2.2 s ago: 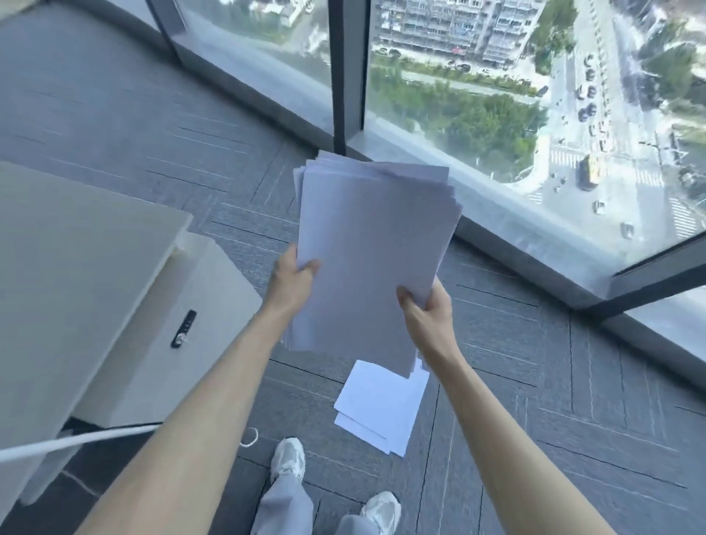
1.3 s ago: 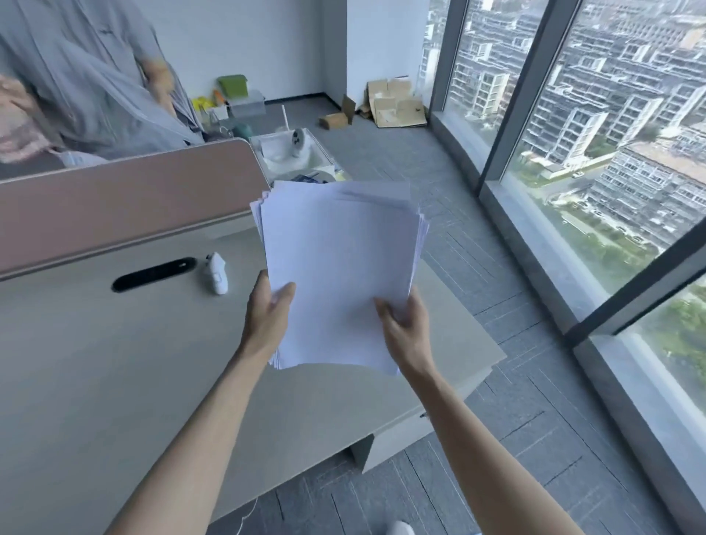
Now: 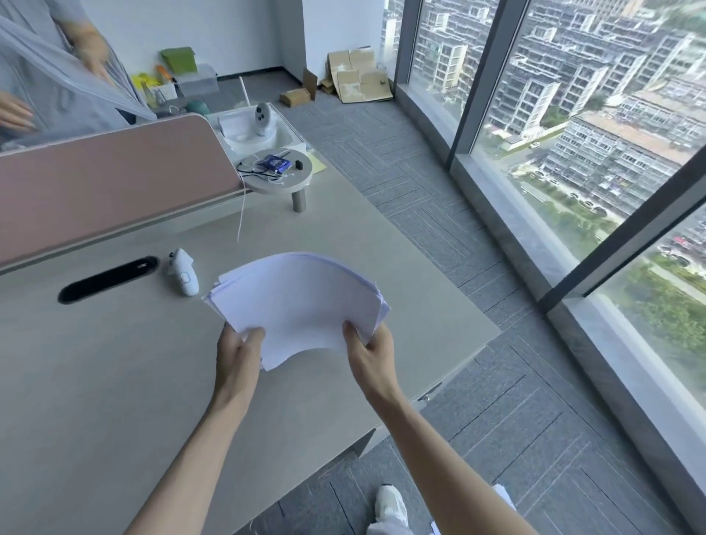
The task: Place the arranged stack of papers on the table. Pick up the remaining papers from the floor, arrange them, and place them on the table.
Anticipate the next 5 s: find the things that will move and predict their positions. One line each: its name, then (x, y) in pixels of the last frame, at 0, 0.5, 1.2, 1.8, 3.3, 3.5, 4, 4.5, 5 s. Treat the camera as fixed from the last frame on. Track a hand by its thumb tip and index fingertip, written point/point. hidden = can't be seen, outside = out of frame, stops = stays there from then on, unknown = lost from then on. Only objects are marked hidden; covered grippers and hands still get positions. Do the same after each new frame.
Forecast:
thick stack of white papers: (300, 306) (296, 314) (308, 324) (311, 303) (328, 307) (334, 309) (326, 305) stops
left hand: (261, 333)/(265, 320) (267, 348)/(266, 325) (230, 266)/(237, 271) (254, 297)/(251, 299) (300, 325)/(292, 323) (304, 323)/(294, 324) (397, 314)/(403, 299) (532, 401)/(539, 389) (514, 437)/(518, 435)
right hand: (352, 329)/(348, 331) (345, 335)/(350, 347) (333, 305)/(338, 301) (351, 295)/(350, 296) (368, 314)/(366, 315) (370, 317)/(371, 323) (465, 331)/(457, 325) (656, 497)/(639, 482) outside

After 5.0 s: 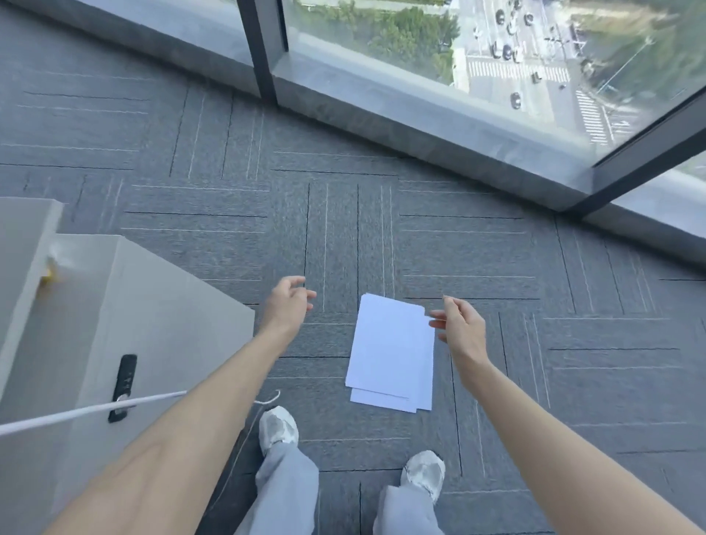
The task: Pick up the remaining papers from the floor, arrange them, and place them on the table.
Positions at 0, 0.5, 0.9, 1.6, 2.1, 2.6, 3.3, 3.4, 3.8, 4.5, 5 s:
loose pile of white papers: (390, 352) (390, 352) (389, 358) (392, 361) (418, 342) (394, 291) (56, 153) outside outside hidden outside
left hand: (299, 289)/(306, 278) (349, 328)/(350, 322) (361, 336)/(349, 327) (369, 345)/(360, 338) (382, 339)/(365, 329) (353, 243)/(378, 261) unknown
right hand: (447, 300)/(437, 302) (423, 344)/(420, 346) (408, 349)/(428, 354) (406, 352)/(415, 351) (425, 334)/(424, 327) (437, 269)/(422, 257) unknown

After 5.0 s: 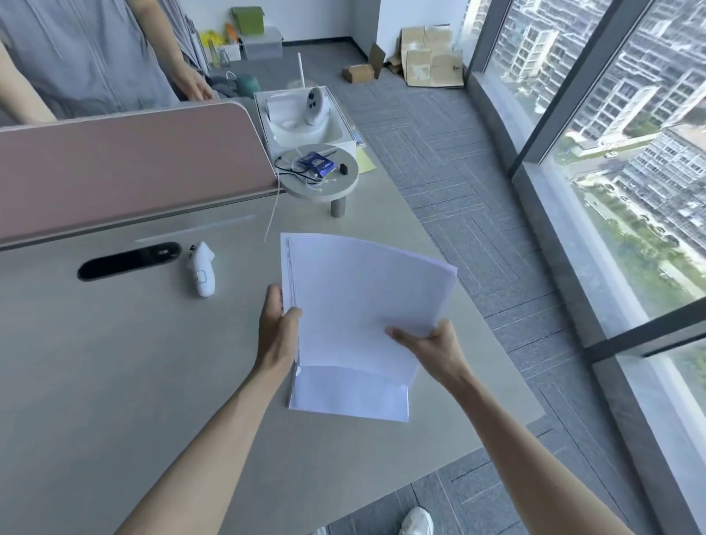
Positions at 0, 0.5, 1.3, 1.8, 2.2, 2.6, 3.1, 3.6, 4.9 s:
loose pile of white papers: (359, 307) (360, 330) (352, 357) (360, 349) (365, 342) (378, 345) (396, 331) (399, 277) (371, 276)
left hand: (297, 315)/(299, 301) (302, 338)/(313, 308) (313, 359)/(306, 328) (321, 347)/(317, 336) (326, 342)/(318, 326) (312, 351)/(305, 330) (302, 349)/(289, 328) (320, 288)/(326, 292) (317, 296)/(314, 289)
right hand: (389, 331)/(393, 334) (395, 341)/(405, 326) (394, 370)/(395, 350) (392, 350)/(398, 344) (395, 340)/(401, 328) (411, 343)/(405, 334) (429, 321)/(425, 306) (437, 277)/(439, 258) (415, 300)/(413, 288)

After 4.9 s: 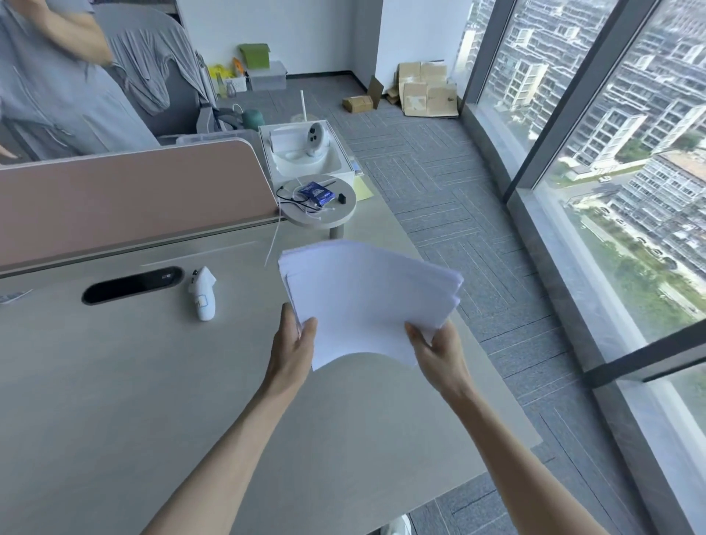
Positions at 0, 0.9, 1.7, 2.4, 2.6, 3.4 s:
left hand: (315, 322)/(311, 316) (343, 299)/(324, 279) (326, 329)/(325, 308) (332, 323)/(334, 317) (325, 332)/(325, 329) (327, 317)/(327, 306)
right hand: (409, 327)/(407, 314) (413, 327)/(408, 324) (383, 330)/(390, 349) (396, 326)/(401, 347) (394, 324)/(396, 331) (414, 316)/(409, 312)

